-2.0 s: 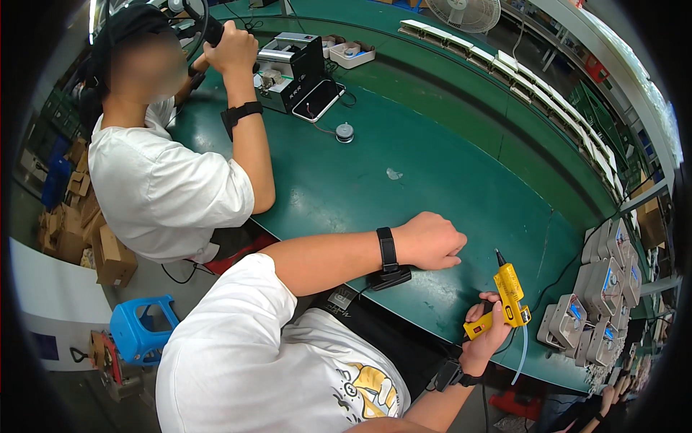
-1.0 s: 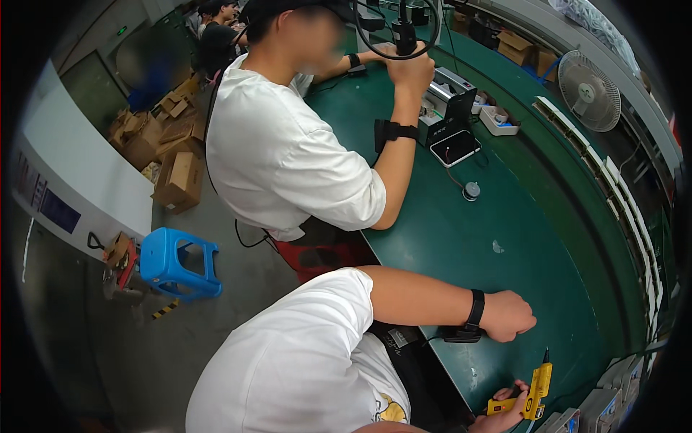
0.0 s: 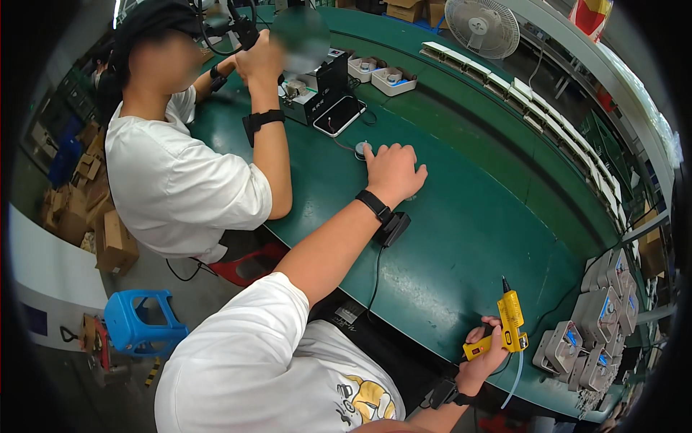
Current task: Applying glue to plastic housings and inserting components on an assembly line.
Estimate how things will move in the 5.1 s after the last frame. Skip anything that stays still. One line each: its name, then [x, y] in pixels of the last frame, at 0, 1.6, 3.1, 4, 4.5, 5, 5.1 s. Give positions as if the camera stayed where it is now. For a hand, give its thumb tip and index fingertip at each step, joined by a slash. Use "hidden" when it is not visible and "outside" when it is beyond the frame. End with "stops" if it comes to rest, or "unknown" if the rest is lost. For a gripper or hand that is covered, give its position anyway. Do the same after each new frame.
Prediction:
small round motor with wire: [362, 150] [366, 146] [384, 160] [383, 170] stops
left hand: [420, 170]/[409, 166] [409, 155]/[402, 159] [423, 182]/[421, 174] [441, 209]/[431, 193] stops

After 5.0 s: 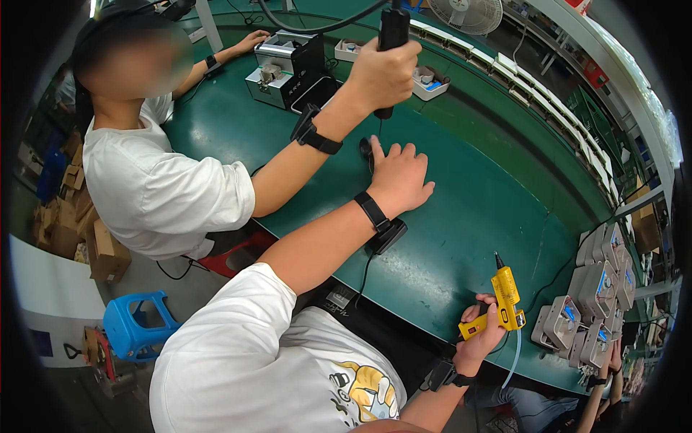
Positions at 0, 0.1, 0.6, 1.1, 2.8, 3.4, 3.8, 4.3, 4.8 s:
small round motor with wire: [367, 147] [362, 150] [430, 242] stops
beige plastic housing: [429, 83] [429, 83] [429, 83] [429, 83] [429, 83] [429, 83] [429, 83] [429, 83] [526, 132]
beige plastic housing: [432, 86] [432, 86] [432, 86] [432, 86] [432, 86] [432, 86] [432, 86] [440, 89] [448, 100]
blue cylindrical battery: [434, 86] [434, 86] [434, 86] [434, 86] [434, 86] [434, 86] [434, 86] [434, 86] [532, 136]
left hand: [426, 185]/[415, 169] [426, 185]/[414, 169] [449, 194]/[436, 183] [455, 235]/[445, 230] [453, 231]/[446, 226] [452, 232]/[444, 228] [465, 211]/[458, 201] [455, 117]/[449, 102] [462, 104]/[455, 100]

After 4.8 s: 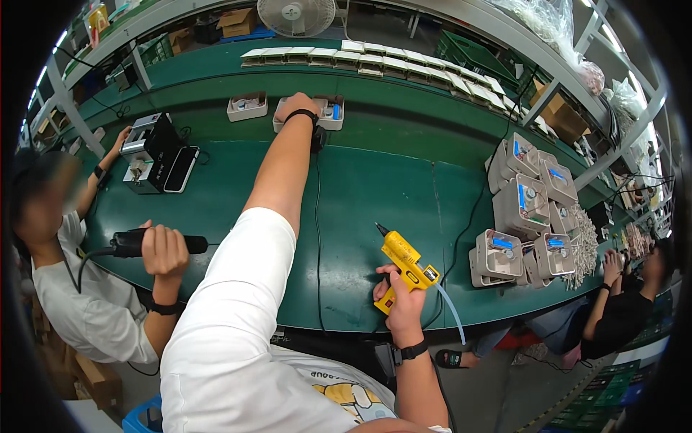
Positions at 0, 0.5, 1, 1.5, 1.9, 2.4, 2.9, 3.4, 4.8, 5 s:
yellow hot glue gun: [404, 259] [412, 255] [413, 257] [409, 255] [406, 255] [406, 253] [439, 265] [438, 266] [359, 285] [354, 283]
beige plastic housing: [330, 111] [352, 110] [302, 172] [297, 178] stops
beige plastic housing: [287, 114] [307, 110] [253, 186] stops
beige plastic housing: [248, 106] [248, 106] [248, 106] [248, 106] [267, 107] [275, 107] [338, 288] [319, 300] stops
blue cylindrical battery: hidden hidden hidden hidden hidden hidden [337, 279] [316, 267] [314, 260] [317, 258]
blue cylindrical battery: [336, 111] [363, 110] [313, 172] [308, 180] stops
left hand: [308, 108]/[302, 108] [329, 104]/[321, 98] [279, 161]/[272, 156] [243, 122]/[244, 115] [248, 124]/[251, 114] [274, 107]/[271, 99] [325, 297]/[312, 296] [312, 302]/[307, 265] [314, 274]/[305, 258] [312, 269]/[307, 257]
right hand: [393, 273]/[387, 268] [399, 268]/[394, 264] [400, 270]/[394, 265] [396, 268]/[391, 263] [393, 268]/[392, 259] [392, 266]/[390, 259] [418, 270]/[418, 261] [419, 274]/[418, 264] [353, 300]/[352, 291] [345, 299]/[348, 290]

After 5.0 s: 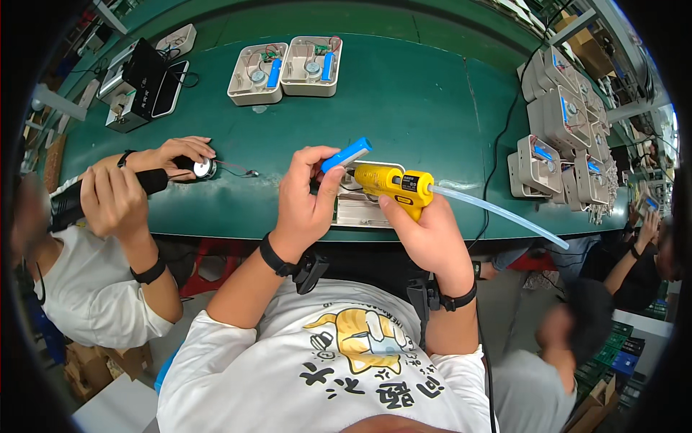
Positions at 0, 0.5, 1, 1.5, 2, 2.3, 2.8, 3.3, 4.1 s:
yellow hot glue gun: [391, 184] [442, 199] [432, 201] [436, 190] [439, 202] [437, 204] [395, 191] [394, 184] [540, 288]
beige plastic housing: [364, 200] [364, 200] [364, 200] [364, 200] [370, 196] [371, 195] [365, 198] [372, 197] [551, 170]
blue cylindrical battery: [346, 155] [363, 166] [370, 170] [370, 173] [370, 173] [370, 172] [361, 173] [355, 169] [548, 150]
left hand: [340, 169]/[333, 154] [348, 169]/[352, 155] [354, 176]/[348, 165] [355, 168]/[348, 162] [352, 170]/[358, 158] [354, 169]/[362, 161] [333, 186]/[362, 158] [332, 171]/[360, 152] [533, 128]/[535, 128]
right hand: [383, 203]/[383, 193] [429, 211]/[427, 203] [423, 215]/[419, 206] [425, 202]/[422, 195] [426, 213]/[426, 205] [424, 215]/[425, 204] [387, 211]/[384, 199] [385, 202]/[383, 188] [525, 295]/[519, 283]

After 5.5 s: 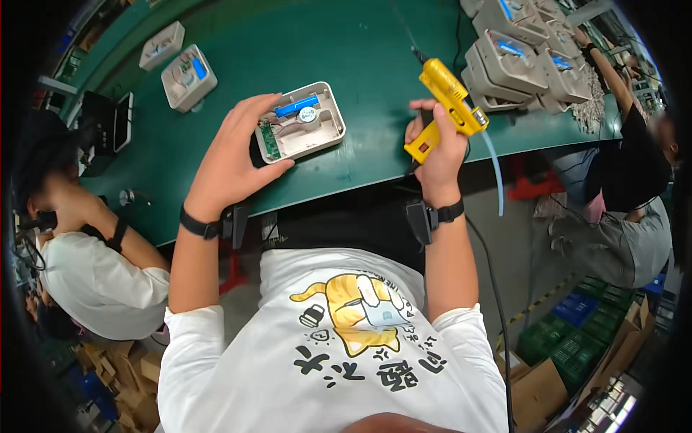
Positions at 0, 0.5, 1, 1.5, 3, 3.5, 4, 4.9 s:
yellow hot glue gun: [451, 97] [452, 91] [445, 91] [449, 95] [446, 91] [448, 98] [396, 111] [356, 110]
beige plastic housing: [299, 122] [297, 137] stops
blue cylindrical battery: [296, 105] [295, 119] [295, 119] [295, 119] [295, 119] [301, 117] [283, 103] [273, 103]
left hand: [286, 162]/[283, 99] [293, 187]/[278, 149] [340, 227]/[339, 211] [377, 164]/[376, 148] [191, 231]/[189, 225] [285, 128]/[283, 118] [283, 121]/[272, 115] [269, 117]/[264, 102]
right hand: [438, 106]/[421, 105] [446, 101]/[429, 97] [435, 106]/[423, 101] [433, 109]/[422, 101] [433, 98]/[422, 94] [437, 112]/[426, 105] [397, 130]/[388, 127] [344, 133]/[344, 124]

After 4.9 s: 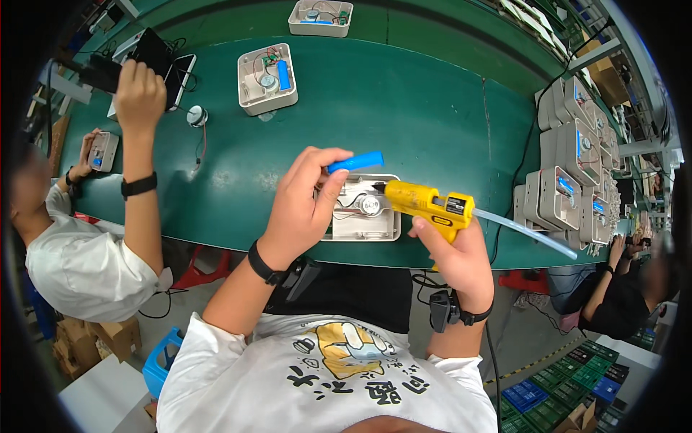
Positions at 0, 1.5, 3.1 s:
yellow hot glue gun: [428, 205] [438, 206] [393, 203]
blue cylindrical battery: [355, 162] [365, 186] [347, 186]
left hand: [345, 174]/[345, 156] [351, 186]/[353, 176] [322, 192]/[353, 169]
right hand: [411, 224]/[410, 209] [425, 222]/[426, 211] [391, 222]/[391, 206]

